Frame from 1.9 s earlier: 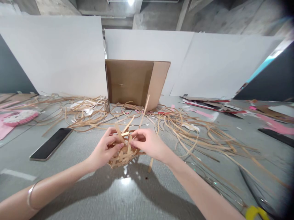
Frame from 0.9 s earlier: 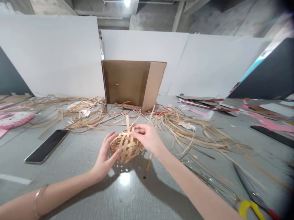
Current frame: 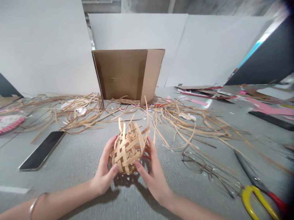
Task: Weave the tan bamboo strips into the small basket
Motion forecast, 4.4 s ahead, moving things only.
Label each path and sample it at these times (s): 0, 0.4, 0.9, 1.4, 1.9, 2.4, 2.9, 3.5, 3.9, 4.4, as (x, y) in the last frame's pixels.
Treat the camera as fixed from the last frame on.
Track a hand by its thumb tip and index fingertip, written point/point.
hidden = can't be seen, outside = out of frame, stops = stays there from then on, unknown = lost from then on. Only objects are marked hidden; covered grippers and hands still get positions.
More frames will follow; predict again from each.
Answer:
small woven bamboo basket: (128, 152) (124, 152) (124, 151) (125, 153) (123, 156) (124, 158) (123, 155) (124, 155) (124, 155) (125, 151)
left hand: (118, 161)/(118, 139) (116, 156)/(115, 140) (118, 164)/(119, 144) (120, 162)/(123, 150) (119, 156)/(119, 138) (120, 158)/(118, 145) (119, 164)/(116, 142) (119, 158)/(117, 142) (120, 158)/(118, 147) (112, 151)/(115, 143)
right hand: (136, 161)/(147, 138) (131, 170)/(141, 144) (134, 168)/(138, 148) (135, 168)/(139, 149) (133, 171)/(137, 152) (131, 174)/(135, 152) (132, 173)/(139, 145) (133, 172)/(137, 144) (134, 173)/(138, 145) (131, 169)/(138, 141)

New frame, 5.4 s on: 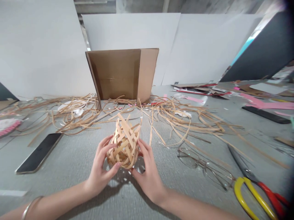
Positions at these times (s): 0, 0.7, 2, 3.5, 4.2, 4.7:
small woven bamboo basket: (123, 149) (123, 149) (121, 151) (118, 157) (119, 157) (119, 159)
left hand: (118, 160)/(116, 145) (119, 161)/(120, 151) (112, 157)/(115, 145) (114, 151)/(116, 150) (113, 151)/(115, 146) (109, 146)/(111, 142)
right hand: (131, 164)/(137, 140) (132, 166)/(128, 151) (131, 168)/(125, 153) (121, 139)/(115, 137) (119, 139)/(114, 139) (119, 143)/(116, 145)

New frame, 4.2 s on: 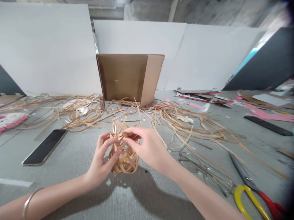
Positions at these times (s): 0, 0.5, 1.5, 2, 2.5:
left hand: (118, 149)/(121, 145) (114, 144)/(117, 140) (119, 144)/(119, 146) (119, 143)/(119, 147) (118, 141)/(117, 147)
right hand: (125, 138)/(120, 138) (125, 141)/(122, 143) (127, 141)/(122, 136) (123, 147)/(127, 150) (122, 143)/(124, 151)

